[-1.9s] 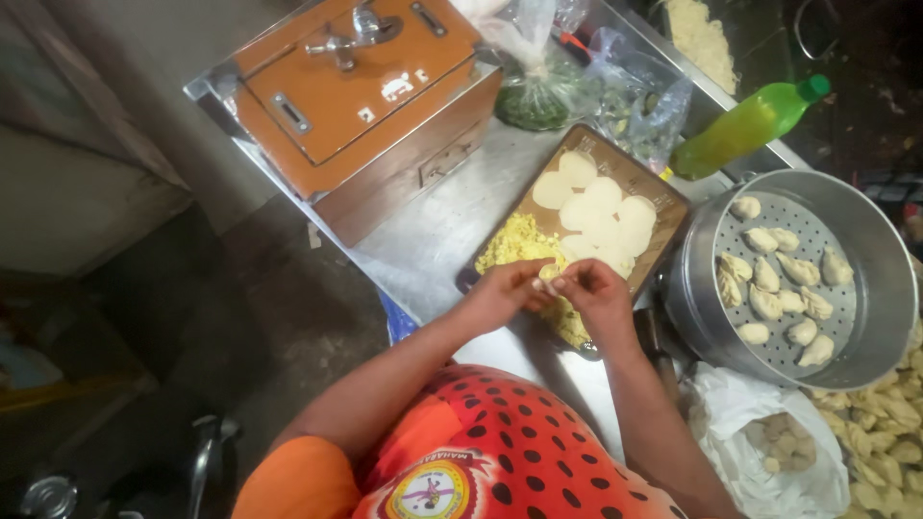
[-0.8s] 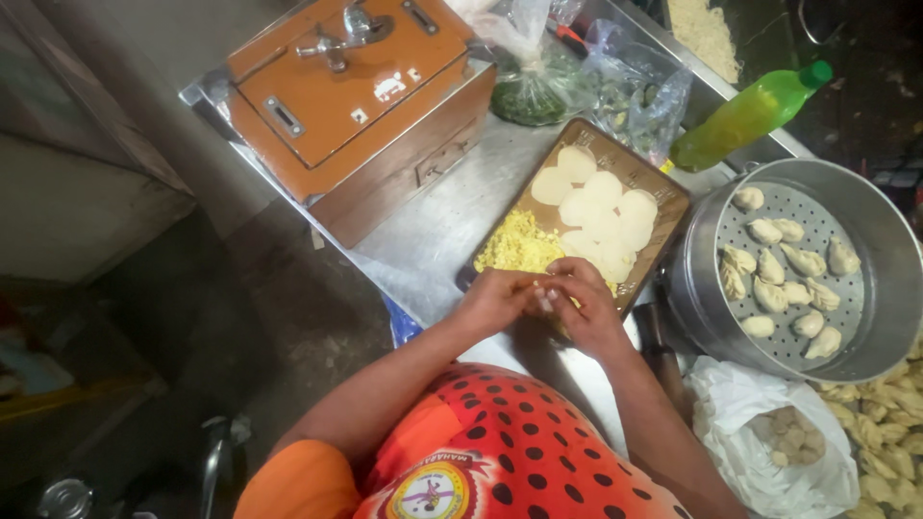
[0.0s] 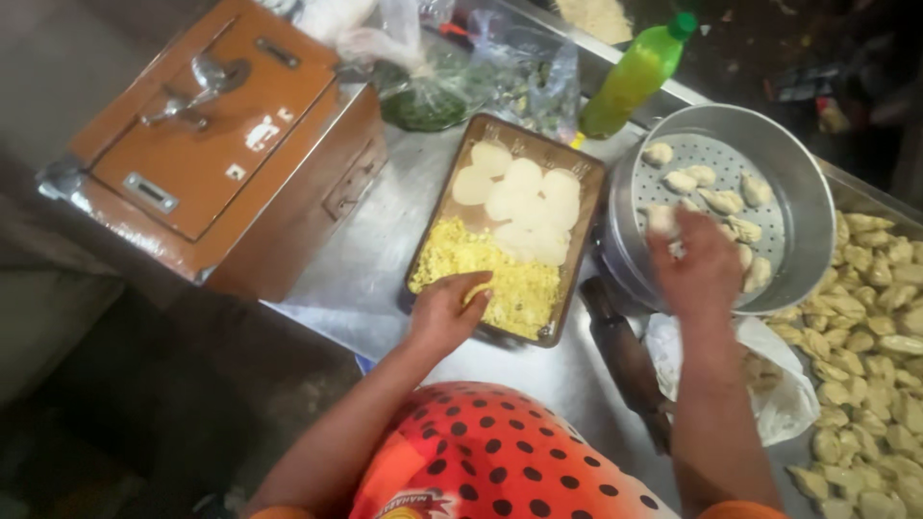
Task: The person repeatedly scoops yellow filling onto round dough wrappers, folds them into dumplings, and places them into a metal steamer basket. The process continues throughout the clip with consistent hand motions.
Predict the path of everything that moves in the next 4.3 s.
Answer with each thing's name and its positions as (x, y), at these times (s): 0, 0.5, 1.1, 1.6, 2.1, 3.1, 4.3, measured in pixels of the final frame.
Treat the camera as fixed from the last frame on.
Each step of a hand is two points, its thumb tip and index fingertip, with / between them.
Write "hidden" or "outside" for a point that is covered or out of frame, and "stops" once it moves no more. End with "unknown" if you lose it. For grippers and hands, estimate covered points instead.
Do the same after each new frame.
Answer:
pleated dumpling: (662, 221) (672, 201) stops
round dough wrapper / dumpling: (513, 239) (513, 239) (516, 238) (485, 252) (441, 272) (442, 275) (444, 285)
left hand: (487, 291)/(486, 275) (475, 298)/(476, 289) (475, 299)/(478, 288) (465, 276)/(471, 270) (433, 275)/(436, 260) (434, 270)/(439, 261) (437, 282)/(440, 270)
right hand: (653, 234)/(674, 211) (535, 233)/(534, 233) (538, 239)/(543, 238) (501, 247)/(502, 243) (524, 252)/(520, 235) (509, 315)/(502, 306) (504, 309)/(493, 296)

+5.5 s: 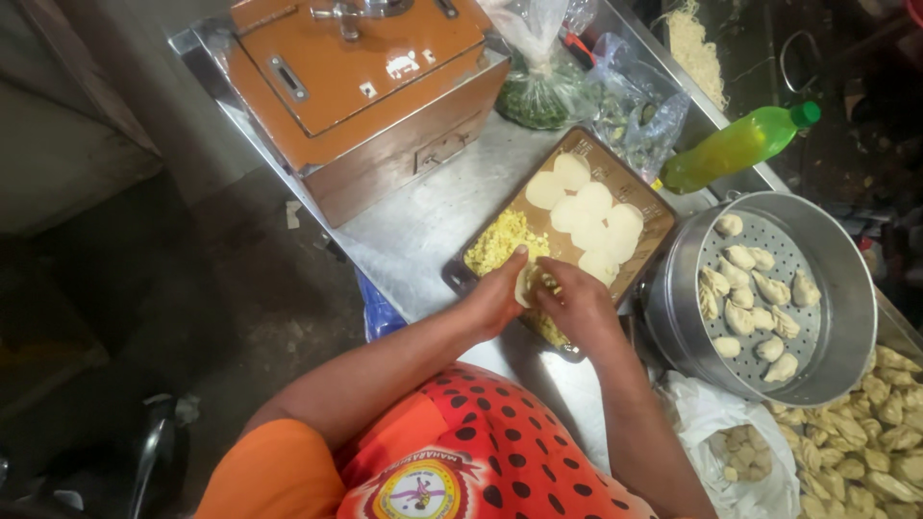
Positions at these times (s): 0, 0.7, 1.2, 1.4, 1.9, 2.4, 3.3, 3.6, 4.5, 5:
left hand: (520, 249)/(549, 264) (520, 275)/(525, 261) (538, 263)/(545, 259) (541, 266)/(548, 267) (547, 276)/(552, 277) (534, 275)/(542, 280) (530, 283)/(542, 279) (531, 287)/(543, 285) (531, 289)/(552, 276) (534, 292)/(553, 282)
right hand: (541, 289)/(545, 262) (546, 284)/(546, 278) (558, 299)/(563, 275) (557, 297)/(563, 281) (556, 289)/(556, 284) (547, 306)/(554, 288) (545, 298)/(544, 293) (541, 293)/(546, 288) (556, 287)/(559, 285) (550, 291)/(552, 288)

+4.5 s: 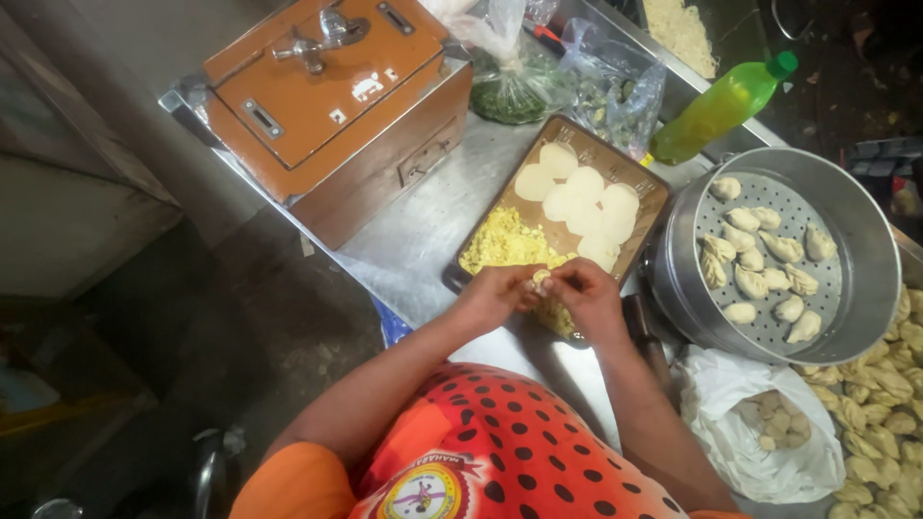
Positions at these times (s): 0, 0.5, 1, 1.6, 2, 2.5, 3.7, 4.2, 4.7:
round dough wrapper / dumpling: (541, 283) (533, 291) (520, 300) (698, 253) (800, 206) stops
left hand: (525, 286)/(544, 270) (526, 288)/(544, 276) (529, 287)/(539, 284) (532, 279)/(531, 263) (531, 285)/(533, 276) (523, 283)/(527, 275) stops
right hand: (549, 280)/(552, 277) (543, 284)/(545, 282) (544, 304)/(551, 277) (688, 254)/(709, 229) (602, 235)/(600, 233) (607, 231)/(605, 230) (604, 228)/(606, 229) (603, 232)/(605, 231) (607, 238)/(610, 241)

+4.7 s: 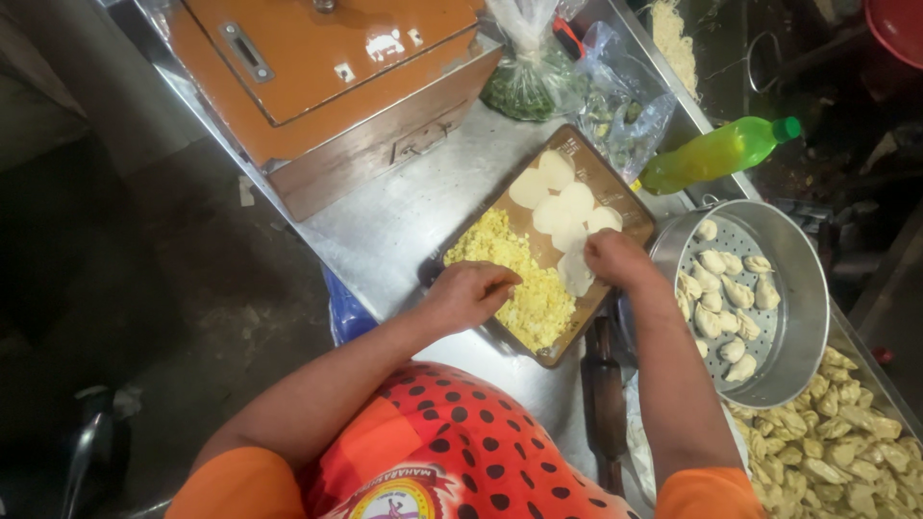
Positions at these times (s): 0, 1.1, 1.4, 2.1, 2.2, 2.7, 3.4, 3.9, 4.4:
round dough wrapper / dumpling: (577, 270) (577, 270) (575, 275) (536, 295) (542, 297) (527, 270) (494, 258) (484, 246) (476, 238)
left hand: (509, 290)/(516, 282) (509, 289)/(517, 280) (510, 290)/(517, 281) (533, 295)/(530, 282) (524, 288)/(538, 275) (515, 243)/(531, 266) (474, 217)/(500, 231) (463, 210)/(497, 224) (446, 205)/(478, 213)
right hand: (591, 256)/(593, 259) (586, 267)/(587, 263) (583, 270)/(581, 253) (555, 294)/(551, 286) (560, 291)/(558, 282) (550, 288)/(550, 279) (552, 284)/(552, 267) (531, 274)/(524, 255) (521, 321)/(504, 304)

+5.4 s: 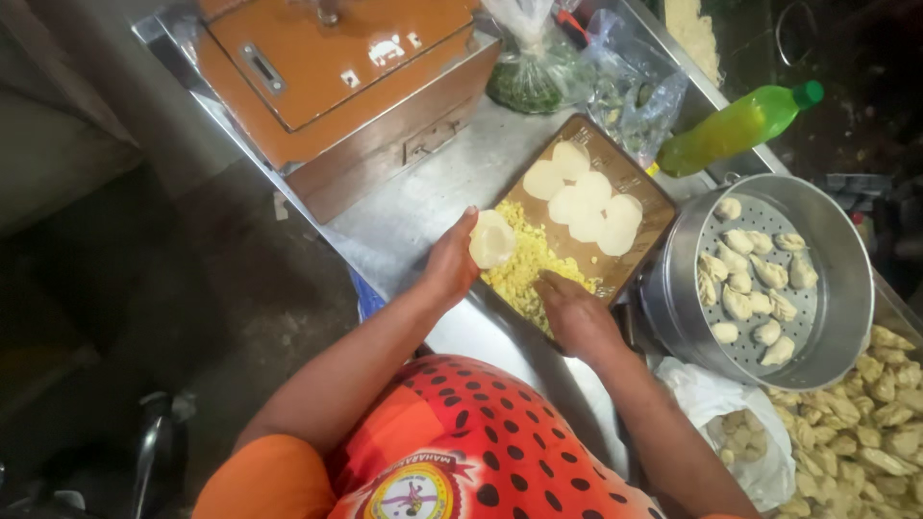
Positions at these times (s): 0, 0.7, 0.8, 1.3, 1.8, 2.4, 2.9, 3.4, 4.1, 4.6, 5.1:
round dough wrapper / dumpling: (492, 239) (491, 238) (485, 238) (482, 253) (506, 257) (523, 261) (518, 264) (521, 267) (523, 283) (527, 283) (534, 279)
left hand: (469, 211)/(492, 214) (470, 210)/(492, 213) (465, 211)/(487, 215) (464, 230)/(486, 242) (489, 228)/(512, 228) (511, 230)/(533, 241) (504, 232)/(525, 238) (512, 236)/(537, 243) (518, 243)/(543, 254) (526, 251)/(536, 264) (535, 270)/(545, 266)
right hand: (554, 303)/(539, 279) (540, 311)/(537, 280) (542, 315)/(537, 282) (561, 334)/(549, 311) (564, 306)/(561, 286) (558, 298)/(556, 279) (556, 313)/(548, 294) (560, 308)/(560, 286) (543, 289)/(537, 271) (548, 284)/(543, 272) (554, 285)/(551, 274)

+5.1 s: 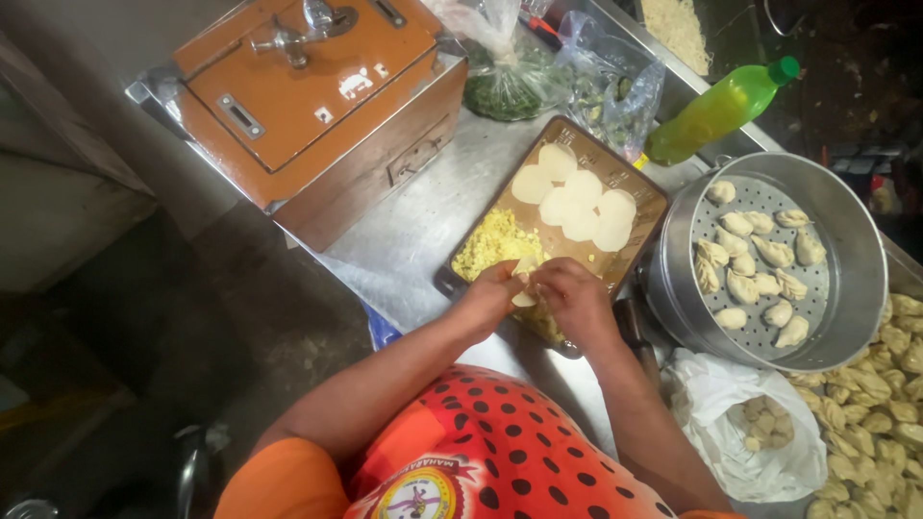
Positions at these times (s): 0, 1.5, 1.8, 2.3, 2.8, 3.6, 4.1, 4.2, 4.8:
left hand: (525, 275)/(535, 271) (539, 275)/(543, 274) (540, 283)/(545, 277) (540, 282)/(548, 278) (543, 282)/(549, 289) (534, 281)/(541, 279) (540, 287)/(548, 283) stops
right hand: (541, 288)/(537, 277) (553, 303)/(558, 291) (560, 305)/(558, 300) (554, 292)/(553, 289) (554, 300)/(557, 297) (544, 317)/(546, 291) (556, 302)/(555, 298) (557, 304)/(556, 300) (551, 293)/(556, 292)

